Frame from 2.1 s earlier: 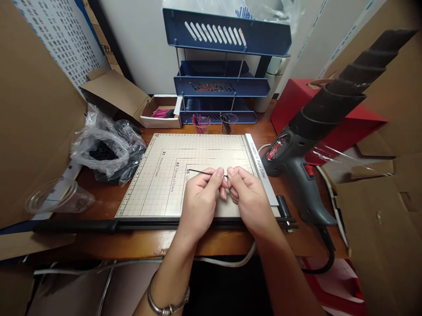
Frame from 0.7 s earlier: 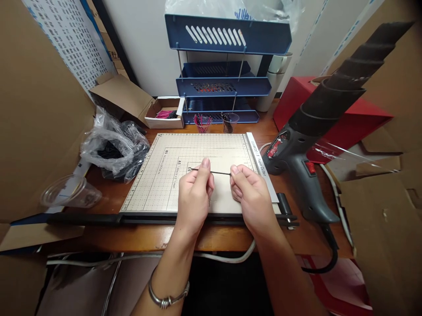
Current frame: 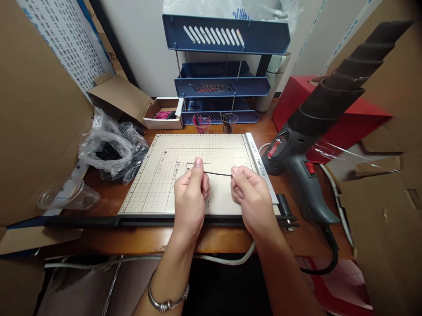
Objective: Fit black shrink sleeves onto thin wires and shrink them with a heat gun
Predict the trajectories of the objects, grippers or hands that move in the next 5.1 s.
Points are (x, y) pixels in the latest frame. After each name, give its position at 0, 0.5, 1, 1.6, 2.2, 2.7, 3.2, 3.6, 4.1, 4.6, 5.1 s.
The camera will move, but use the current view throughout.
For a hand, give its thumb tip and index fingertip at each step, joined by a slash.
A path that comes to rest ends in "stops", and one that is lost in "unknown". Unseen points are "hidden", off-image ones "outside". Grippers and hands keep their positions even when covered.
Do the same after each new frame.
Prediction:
thin black wire with shrink sleeve: (214, 173) (214, 174) (206, 178) (201, 181) (203, 166) (202, 165) (203, 166) stops
left hand: (201, 155)/(202, 190) (214, 160)/(209, 192) (229, 169)/(223, 194) (221, 180)/(219, 183) (218, 172)/(217, 182) (215, 171)/(213, 181) (216, 171)/(214, 181) (219, 174)/(214, 182) (218, 174)/(217, 183) (220, 178)/(216, 183) (216, 175)/(215, 184)
right hand: (230, 167)/(233, 188) (229, 167)/(232, 190) (225, 169)/(224, 191) (222, 175)/(225, 192) (218, 179)/(215, 193) (214, 182)/(209, 194) (214, 183)/(210, 191) (214, 181)/(212, 193) (215, 180)/(214, 191) (215, 180)/(217, 197) (214, 181)/(216, 197)

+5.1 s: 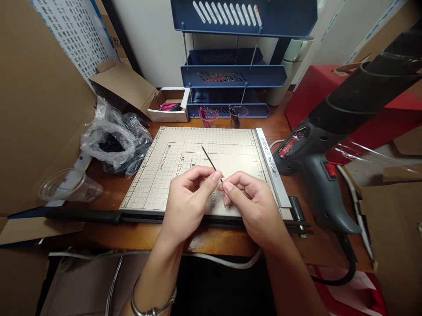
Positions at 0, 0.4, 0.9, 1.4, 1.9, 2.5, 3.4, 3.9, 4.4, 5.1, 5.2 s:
thin black wire with shrink sleeve: (213, 165) (213, 165) (213, 165) (213, 165) (209, 165) (210, 165) (207, 167) (207, 173) (206, 174) (207, 173) (209, 179)
left hand: (224, 173)/(222, 184) (222, 170)/(221, 178) (224, 172)/(219, 170) (227, 173)/(221, 172) (228, 174)/(221, 173) (226, 176)/(221, 175) (218, 169)/(217, 173) (204, 161)/(208, 165) (201, 159)/(203, 160) (166, 154)/(185, 155) (168, 158)/(184, 157)
right hand: (221, 180)/(222, 198) (221, 183)/(223, 200) (222, 181)/(222, 198) (222, 181)/(220, 197) (221, 183)/(222, 199) (221, 181)/(222, 199) (219, 183)/(219, 198) (218, 188)/(219, 201) (217, 189)/(218, 201) (226, 183)/(223, 187) (228, 184)/(225, 187)

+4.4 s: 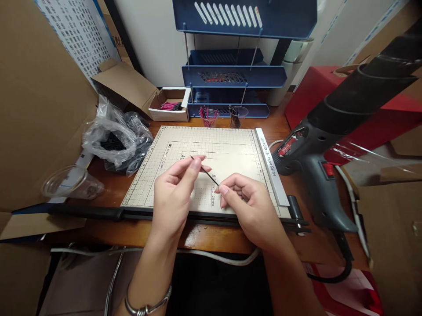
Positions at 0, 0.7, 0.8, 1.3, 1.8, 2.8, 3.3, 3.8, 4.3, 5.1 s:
thin black wire with shrink sleeve: (206, 172) (208, 172) (209, 177) (217, 188) stops
left hand: (202, 158)/(204, 158) (167, 152)/(186, 153) (170, 156)/(185, 155) (217, 188)/(222, 178) (211, 187)/(221, 189) (226, 185)/(226, 189) stops
right hand: (217, 187)/(218, 199) (225, 181)/(223, 186) (228, 183)/(224, 186) (239, 188)/(232, 186) (242, 188)/(235, 192) (241, 187)/(232, 161) (244, 183)/(231, 164) (245, 184)/(230, 172) (245, 184)/(230, 174) (244, 182)/(230, 167)

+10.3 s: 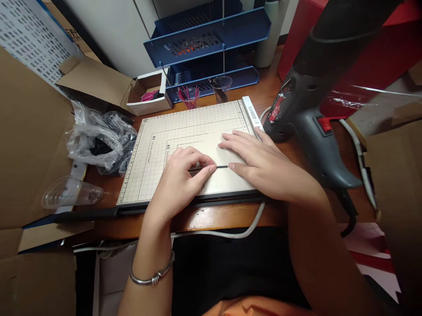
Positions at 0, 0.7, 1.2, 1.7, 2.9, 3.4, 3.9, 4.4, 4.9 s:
dark gray heat gun: (316, 86) (316, 86) (316, 86) (319, 74) (340, 66) outside outside hidden hidden
left hand: (215, 166)/(215, 169) (209, 158)/(209, 162) (208, 156)/(208, 161) (210, 157)/(210, 162) (139, 138)/(152, 167) (177, 150)/(163, 178) (192, 159)/(178, 180) (183, 164)/(186, 155) (185, 166)/(191, 156)
right hand: (232, 161)/(218, 148) (261, 142)/(246, 129) (299, 143)/(327, 109) (293, 144)/(314, 115) unknown

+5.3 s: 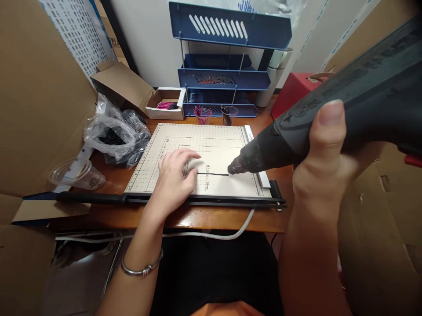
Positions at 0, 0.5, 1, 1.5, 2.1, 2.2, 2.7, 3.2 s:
dark gray heat gun: (356, 104) (354, 104) (358, 104) (357, 109) (364, 109) (371, 108) (357, 103) (362, 100)
left hand: (193, 168)/(200, 161) (194, 169)/(201, 161) (194, 168)/(201, 162) (194, 166)/(200, 161) (190, 166)/(191, 157) (196, 166)/(193, 149) stops
right hand: (331, 109)/(347, 77) (331, 112)/(339, 90) (338, 101)/(347, 89) (341, 100)/(350, 93) (331, 116)/(371, 97) (336, 121)/(393, 96) (337, 108)/(342, 96) (340, 97)/(355, 97)

